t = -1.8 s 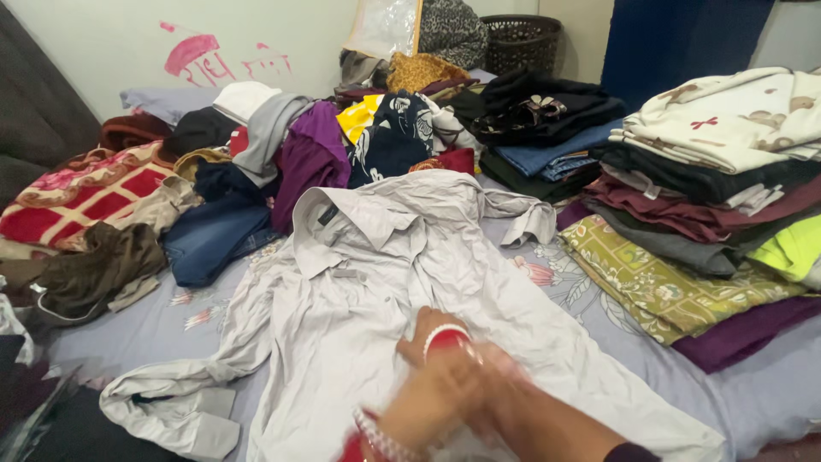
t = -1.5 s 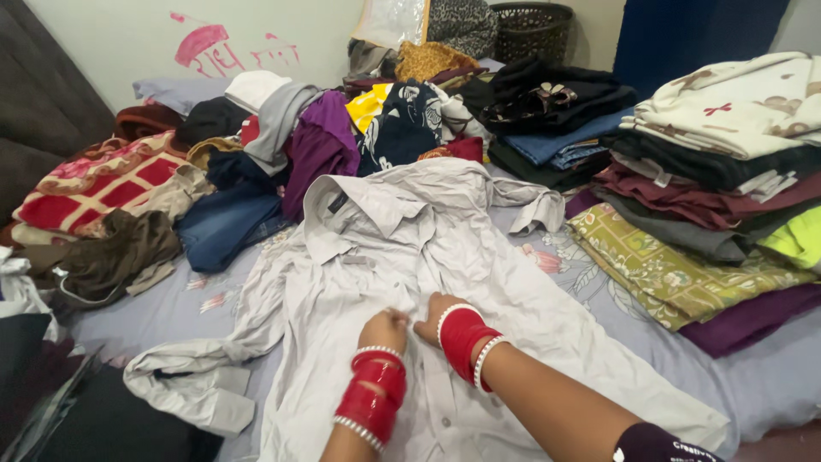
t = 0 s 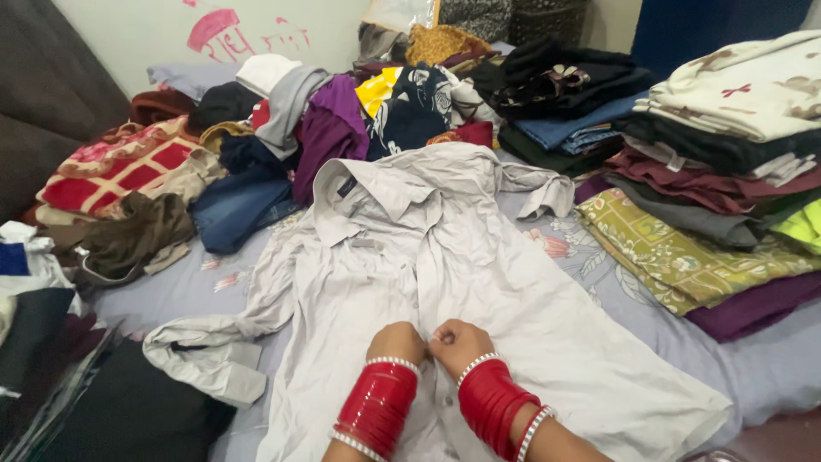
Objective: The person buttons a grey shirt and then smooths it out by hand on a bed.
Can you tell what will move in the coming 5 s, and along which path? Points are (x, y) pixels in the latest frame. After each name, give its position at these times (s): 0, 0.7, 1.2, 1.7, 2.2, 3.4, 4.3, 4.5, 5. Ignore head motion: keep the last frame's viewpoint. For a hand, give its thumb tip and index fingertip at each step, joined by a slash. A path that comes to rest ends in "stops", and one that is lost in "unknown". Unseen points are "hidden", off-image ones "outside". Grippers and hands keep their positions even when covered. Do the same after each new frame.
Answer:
left hand: (425, 350)/(411, 348) (424, 335)/(422, 343) (426, 338)/(427, 343) (436, 345)/(424, 353) (427, 336)/(429, 345) (417, 331)/(424, 339) (416, 335)/(409, 352) (416, 335)/(414, 349) (419, 339)/(422, 350)

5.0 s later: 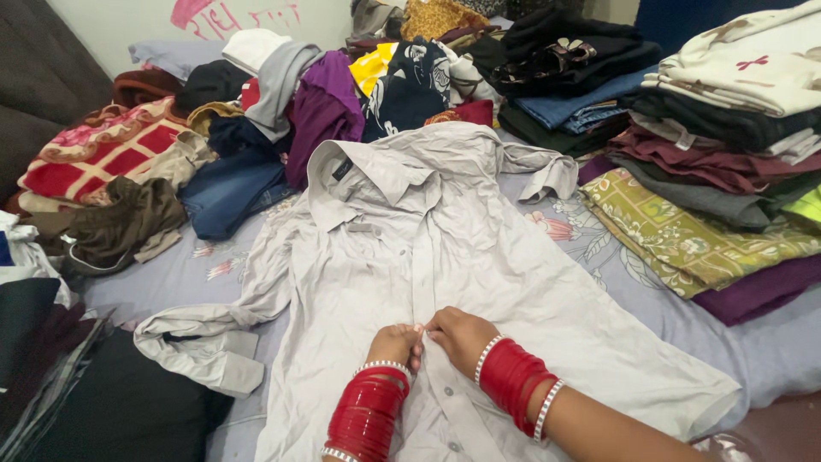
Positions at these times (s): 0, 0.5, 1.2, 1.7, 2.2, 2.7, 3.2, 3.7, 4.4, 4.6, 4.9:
light grey button-up shirt: (422, 289) (423, 285) (426, 285) (428, 295) (443, 303) (428, 298) (423, 293) (416, 288) stops
left hand: (420, 328)/(423, 339) (422, 326)/(426, 336) (363, 329)/(356, 313) (296, 367)/(279, 345) (400, 330)/(404, 319) (423, 323)/(412, 295) (420, 324)/(405, 294) (429, 316)/(399, 290) (436, 345)/(405, 287) (431, 349)/(404, 287) (413, 345)/(401, 292)
right hand: (433, 333)/(433, 331) (436, 326)/(440, 325) (484, 304)/(486, 280) (586, 288)/(565, 253) (495, 299)/(489, 296) (454, 322)/(449, 287) (411, 296)/(431, 282) (408, 281)/(408, 271) (437, 276)/(433, 242) (436, 247)/(435, 236) (412, 241)/(417, 224)

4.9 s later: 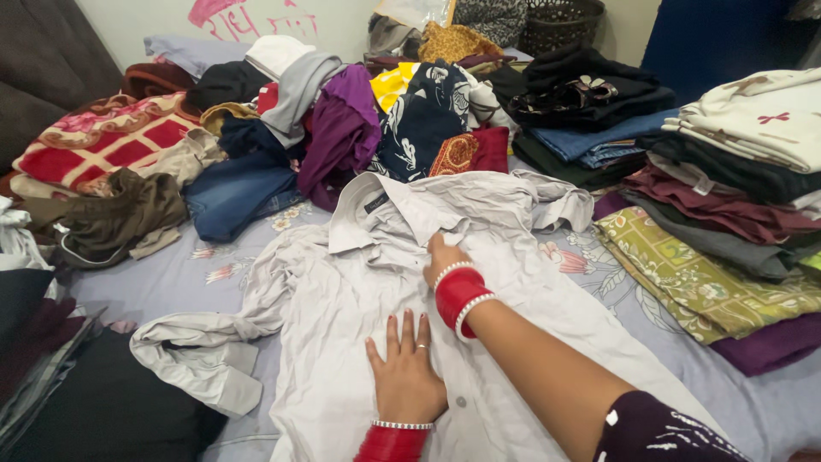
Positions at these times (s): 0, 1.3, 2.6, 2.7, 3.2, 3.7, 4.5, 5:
light grey button-up shirt: (428, 317) (440, 334) (442, 334) (442, 333) (444, 334) (447, 334) (444, 330) (438, 330)
left hand: (428, 373)/(419, 316) (432, 350)/(423, 352) (435, 350)/(435, 357) (434, 350)/(435, 354) (443, 348)/(441, 355) (449, 344)/(440, 363) (444, 346)/(435, 356) (430, 344)/(428, 353)
right hand: (430, 264)/(435, 247) (442, 352)/(453, 354) (450, 352)/(450, 348) (449, 355)/(454, 352) (449, 359)/(458, 355) (452, 357)/(461, 357) (447, 353)/(458, 359) (450, 349)/(450, 348)

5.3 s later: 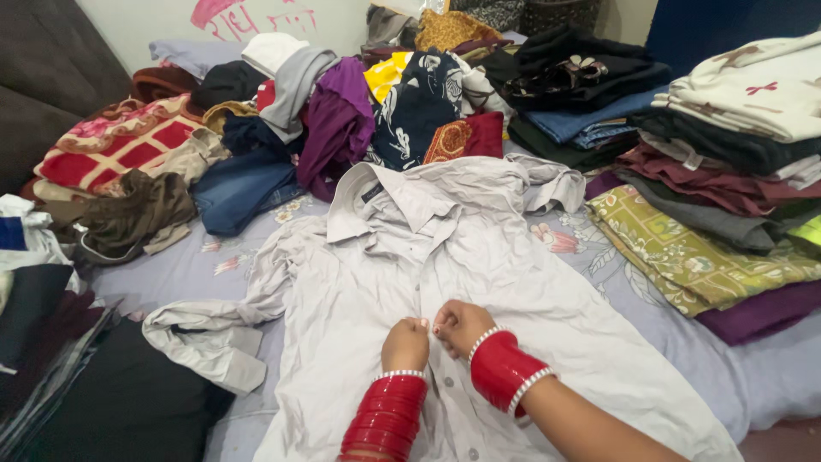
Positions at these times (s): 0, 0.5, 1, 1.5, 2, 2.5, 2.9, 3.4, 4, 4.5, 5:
light grey button-up shirt: (428, 307) (427, 301) (427, 305) (428, 303) (434, 304) (431, 329) (438, 321) (435, 311) (434, 308) (430, 300) (425, 291)
left hand: (423, 320)/(420, 326) (427, 313)/(421, 323) (425, 323)/(427, 330) (429, 319)/(428, 324) (322, 344)/(294, 329) (293, 399)/(282, 377) (447, 324)/(442, 310) (438, 323)/(418, 290) (442, 325)/(402, 286) (448, 324)/(399, 293) (449, 315)/(404, 293)
right hand: (437, 328)/(438, 327) (439, 321)/(442, 323) (437, 329)/(435, 328) (435, 321)/(443, 324) (555, 296)/(562, 264) (583, 316)/(557, 277) (453, 364)/(447, 344) (465, 303)/(460, 266) (496, 253)/(499, 227) (387, 249)/(392, 244) (403, 243)/(406, 237)

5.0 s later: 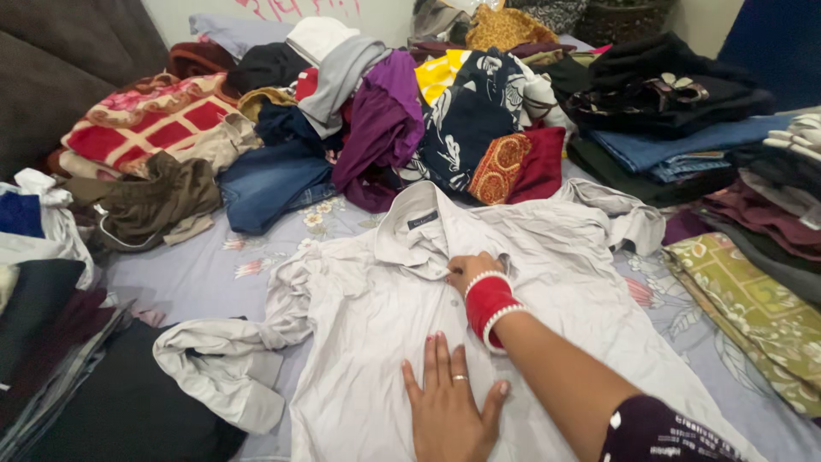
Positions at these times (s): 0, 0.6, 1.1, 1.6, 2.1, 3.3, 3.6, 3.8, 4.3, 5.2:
light grey button-up shirt: (471, 341) (466, 360) (467, 356) (466, 344) (476, 355) (473, 378) (472, 385) (469, 389) (473, 381) (476, 378)
left hand: (503, 385)/(450, 346) (497, 392)/(446, 353) (497, 392)/(446, 348) (495, 386)/(469, 341) (493, 391)/(469, 346) (447, 395)/(454, 369) (445, 386)/(457, 367) (449, 380)/(457, 373) (449, 368)/(460, 363) (470, 358)/(464, 365)
right hand: (447, 276)/(450, 269) (477, 269)/(474, 264) (473, 269)/(468, 272) (445, 270)/(441, 262) (494, 377)/(468, 327) (473, 378)/(481, 374) (461, 394)/(486, 370) (460, 394)/(488, 374) (472, 371)/(487, 365) (482, 360)/(486, 363)

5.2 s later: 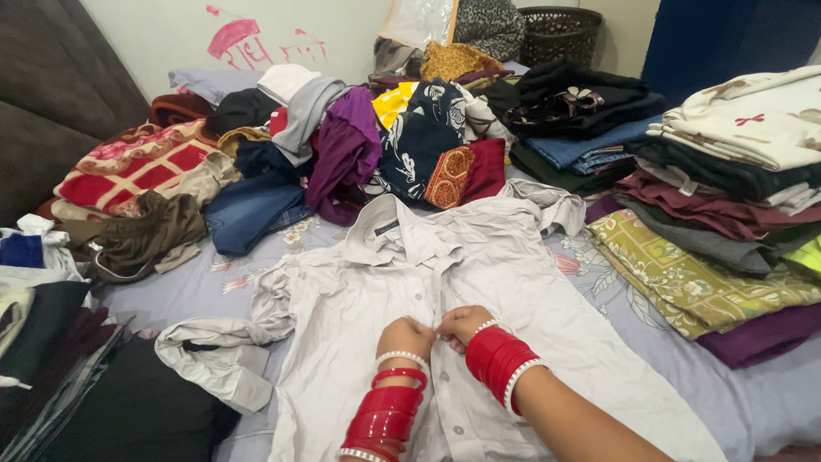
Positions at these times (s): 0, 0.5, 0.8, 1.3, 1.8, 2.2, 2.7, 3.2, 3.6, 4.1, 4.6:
light grey button-up shirt: (436, 343) (436, 344) (436, 343) (434, 342) (434, 342) (436, 344) (432, 342) (433, 345) (434, 343) (437, 346) (441, 367)
left hand: (429, 326)/(425, 334) (428, 321)/(427, 338) (427, 324)/(427, 336) (425, 327)/(422, 336) (427, 326)/(416, 337) (427, 326)/(422, 339) (420, 325)/(417, 332) (422, 322)/(417, 327) (379, 346)/(368, 322) (314, 371)/(303, 346) (392, 362)/(384, 353)
right hand: (440, 327)/(443, 329) (442, 328)/(442, 328) (444, 325)/(440, 323) (435, 328)/(434, 327) (434, 334)/(438, 332) (435, 332)/(439, 332) (437, 332)/(438, 330) (435, 328)/(436, 326) (452, 351)/(447, 338) (562, 308)/(531, 284) (492, 323)/(493, 317)

